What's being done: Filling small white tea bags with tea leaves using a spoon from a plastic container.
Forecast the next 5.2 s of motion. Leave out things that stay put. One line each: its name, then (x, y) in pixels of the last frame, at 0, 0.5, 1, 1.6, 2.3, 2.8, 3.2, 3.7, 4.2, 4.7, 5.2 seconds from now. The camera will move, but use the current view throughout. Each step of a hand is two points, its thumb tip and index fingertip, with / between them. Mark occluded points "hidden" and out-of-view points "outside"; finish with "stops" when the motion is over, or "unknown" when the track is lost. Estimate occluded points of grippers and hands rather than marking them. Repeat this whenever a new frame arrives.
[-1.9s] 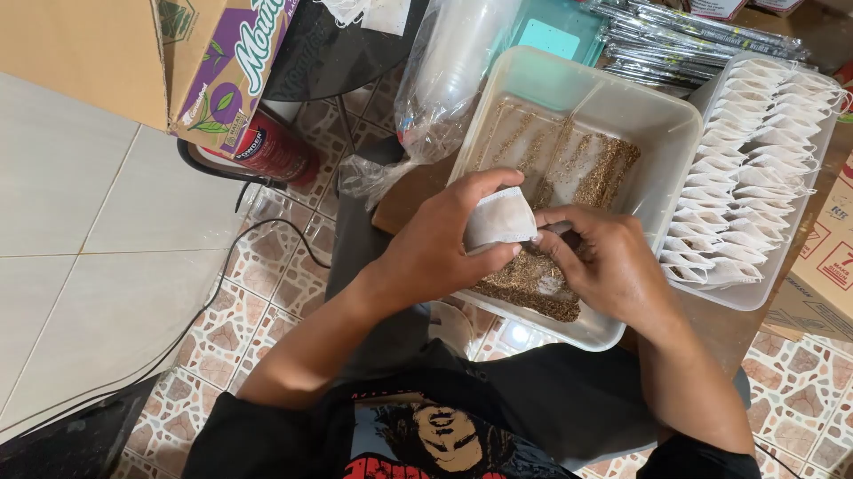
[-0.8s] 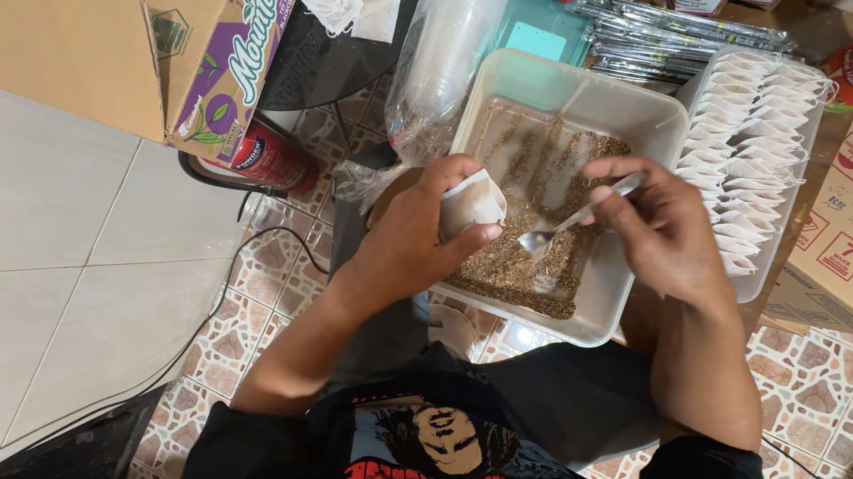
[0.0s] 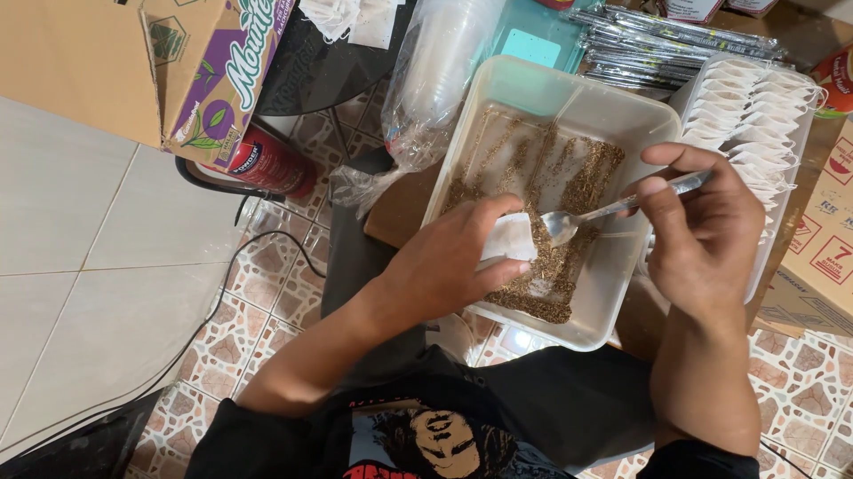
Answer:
small white tea bag: (509, 239) (519, 243) (515, 244) (512, 242) (511, 238) (489, 233) (487, 231) (482, 228) (475, 217) (503, 233) (515, 221)
metal spoon: (620, 206) (594, 244) (573, 247) (574, 243) (590, 243) (578, 214) (542, 228) (545, 228) (575, 232) (657, 233) (611, 232)
left hand: (518, 269)/(516, 208) (505, 261)/(529, 207) (511, 262)/(528, 220) (506, 258)/(520, 221) (503, 248)/(506, 218) (506, 270)/(500, 195) (503, 261)/(491, 194) (501, 253)/(485, 179) (491, 244)/(487, 166) (506, 262)/(514, 207) (510, 258)/(527, 192)
right hand: (647, 177)/(653, 157) (637, 254)/(643, 254) (600, 259)/(602, 251) (608, 256)/(615, 246) (630, 248)/(638, 248) (570, 221)/(566, 200) (526, 238)/(515, 226) (532, 238)/(516, 225) (594, 213)/(590, 196) (696, 211)/(704, 198) (639, 235)/(649, 221)

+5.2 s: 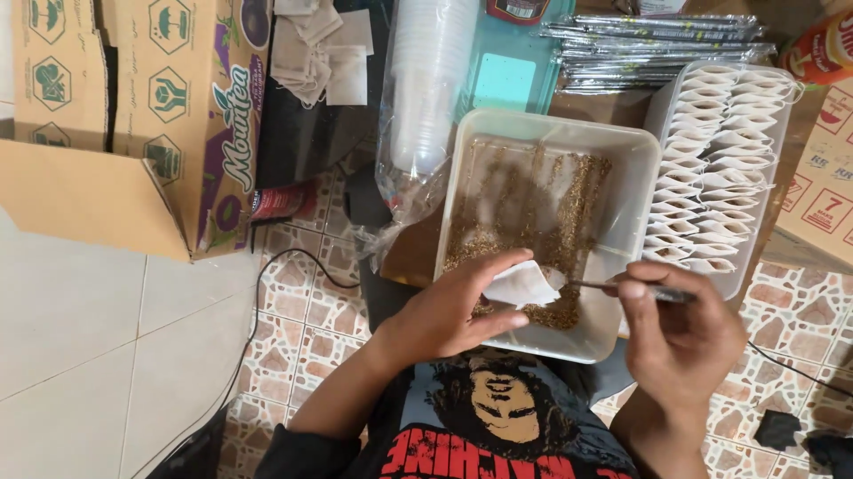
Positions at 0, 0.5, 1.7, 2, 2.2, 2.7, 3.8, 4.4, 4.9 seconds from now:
small white tea bag: (521, 285) (504, 282) (496, 307) (466, 278) (470, 283) (465, 287) (456, 292) (501, 308) (501, 306)
metal spoon: (606, 286) (577, 306) (559, 328) (590, 298) (541, 300) (535, 282) (571, 279) (599, 300) (577, 332)
left hand: (522, 323)/(528, 252) (499, 303)/(510, 259) (498, 327)/(508, 294) (472, 303)/(477, 261) (500, 322)/(475, 246) (500, 316)/(476, 250) (480, 315)/(461, 257) (516, 346)/(511, 269) (499, 325)/(505, 265)
right hand: (631, 289)/(638, 274) (602, 328)/(604, 318) (583, 348)/(579, 338) (619, 303)/(619, 294) (552, 295)/(549, 285) (523, 290)/(519, 281) (590, 268)/(588, 245) (626, 295)/(634, 273) (609, 349)/(606, 348)

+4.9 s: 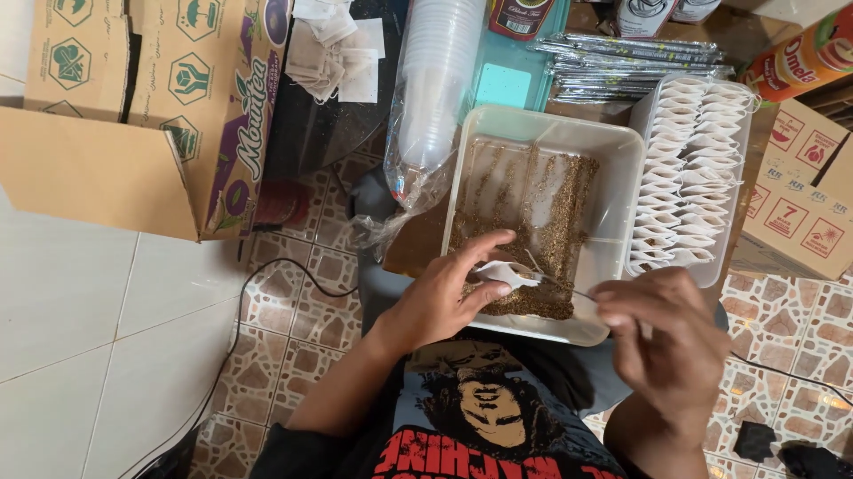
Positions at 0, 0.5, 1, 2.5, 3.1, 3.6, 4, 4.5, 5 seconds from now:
small white tea bag: (507, 275) (510, 278) (508, 281) (472, 258) (472, 257) (468, 255) (495, 270) (523, 279) (524, 284)
metal spoon: (580, 294) (583, 304) (565, 308) (535, 254) (525, 261) (566, 256) (629, 265) (602, 283) (590, 303)
left hand: (505, 294)/(510, 236) (504, 288)/(513, 260) (512, 293)/(520, 269) (498, 277)/(482, 218) (502, 283)/(476, 220) (493, 276)/(474, 224) (514, 297)/(503, 245) (522, 299)/(532, 251) (521, 300)/(524, 266)
right hand: (609, 308)/(608, 305) (616, 344)/(620, 336) (586, 345)/(583, 328) (540, 259)/(536, 249) (527, 268)/(521, 257) (589, 245)/(585, 227) (672, 253)/(675, 243) (624, 289)/(635, 279) (615, 322)/(615, 319)

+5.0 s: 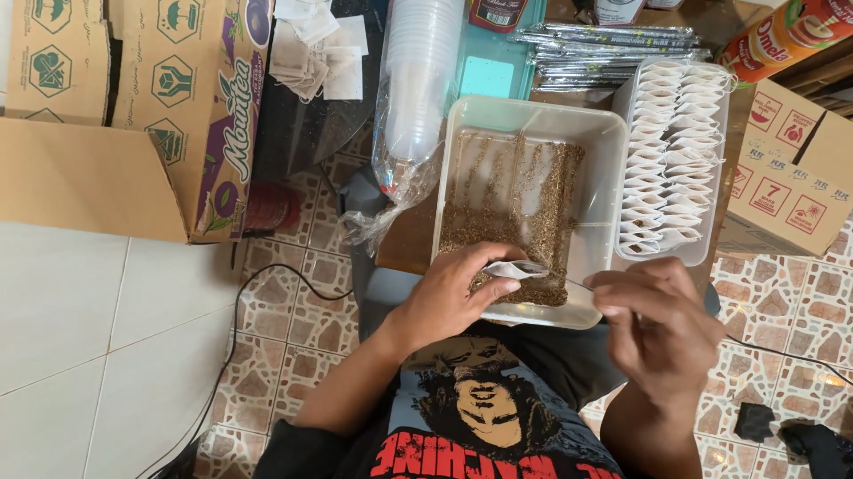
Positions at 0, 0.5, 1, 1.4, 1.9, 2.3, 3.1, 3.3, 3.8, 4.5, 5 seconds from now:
small white tea bag: (514, 270) (505, 270) (507, 272) (507, 271) (485, 254) (456, 249) (453, 253) (450, 251) (468, 262) (514, 268) (504, 266)
metal spoon: (578, 283) (575, 287) (577, 288) (569, 286) (608, 265) (531, 244) (505, 244) (517, 239) (596, 236) (584, 282) (568, 288)
left hand: (512, 286)/(513, 253) (510, 284)/(513, 253) (513, 285)/(515, 255) (516, 283)/(517, 249) (493, 275)/(494, 240) (483, 274)/(465, 220) (477, 266)/(459, 223) (476, 265)/(461, 224) (489, 282)/(479, 234) (517, 285)/(525, 239) (514, 281)/(517, 253)
right hand: (604, 300)/(604, 297) (609, 313)/(610, 308) (609, 309)/(607, 302) (588, 296)/(578, 300) (663, 273)/(656, 275) (545, 242)/(539, 234) (510, 239)/(508, 232) (529, 231)/(524, 221) (625, 218)/(626, 207) (620, 287)/(613, 304) (605, 300)/(600, 310)

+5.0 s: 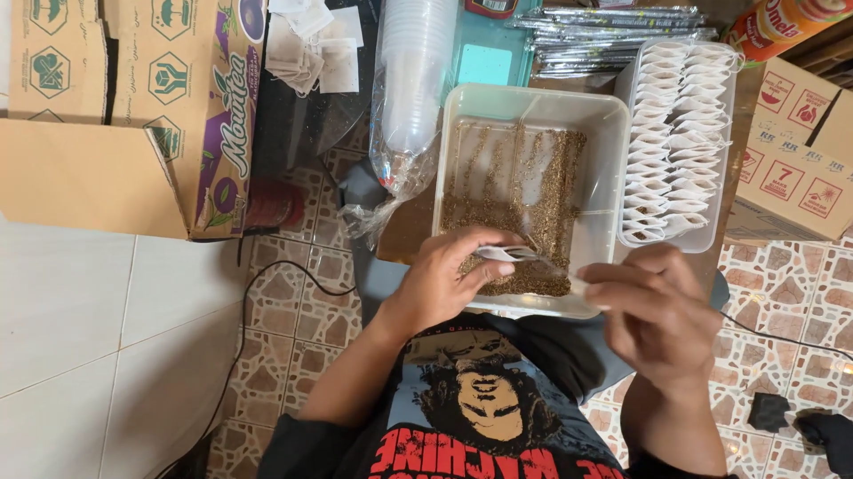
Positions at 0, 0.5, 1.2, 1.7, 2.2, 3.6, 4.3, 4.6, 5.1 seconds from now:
small white tea bag: (500, 254) (447, 245) (456, 238) (453, 238) (448, 234) (515, 260) (507, 247) (510, 260) (548, 266)
metal spoon: (565, 274) (532, 229) (506, 235) (503, 240) (554, 226) (577, 289) (577, 283) (575, 278) (566, 285)
left hand: (510, 268)/(513, 241) (479, 262)/(456, 208) (477, 257)/(462, 211) (474, 260)/(456, 208) (467, 254)/(444, 206) (519, 282)/(513, 225) (518, 258)/(513, 209) (519, 271)/(512, 219) (546, 298)/(532, 226)
right hand: (603, 286)/(597, 295) (549, 227)/(548, 217) (509, 235)/(506, 225) (508, 237)/(503, 226) (576, 209)/(568, 191) (602, 330)/(591, 309) (584, 279)/(589, 272) (591, 283)/(603, 276) (543, 281)/(554, 272)

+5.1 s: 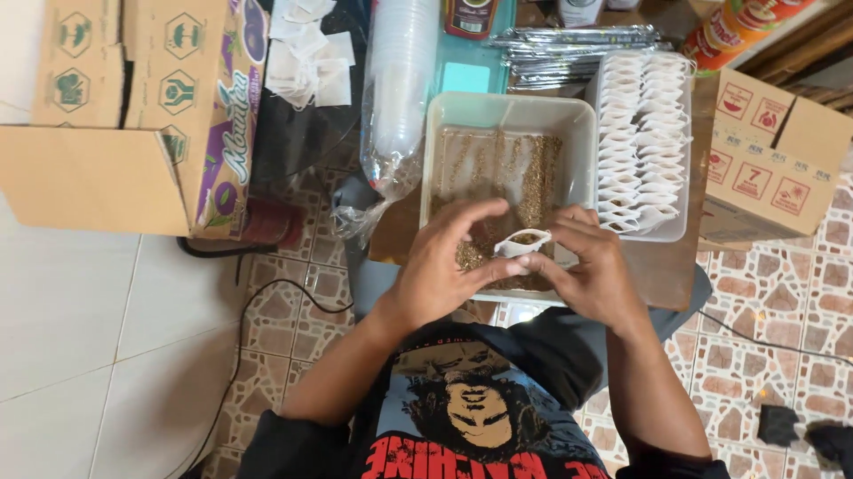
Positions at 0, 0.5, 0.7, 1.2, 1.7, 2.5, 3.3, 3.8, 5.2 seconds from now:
small white tea bag: (522, 243) (521, 230) (526, 220) (523, 217) (515, 223) (527, 225) (519, 232) (528, 236) hidden
left hand: (520, 269)/(504, 204) (509, 239)/(507, 226) (521, 252)/(514, 226) (508, 233)/(501, 239) (502, 229)/(498, 227) (503, 236)/(503, 228) (506, 239)/(511, 216) (507, 255)/(508, 234) (502, 249)/(493, 196)
right hand: (520, 261)/(530, 251) (520, 242)/(522, 237) (528, 227)/(537, 229) (520, 237)/(531, 242) (505, 242)/(526, 245) (525, 233)/(528, 218) (519, 242)/(525, 231) (521, 249)/(522, 232) (649, 231)/(647, 211)

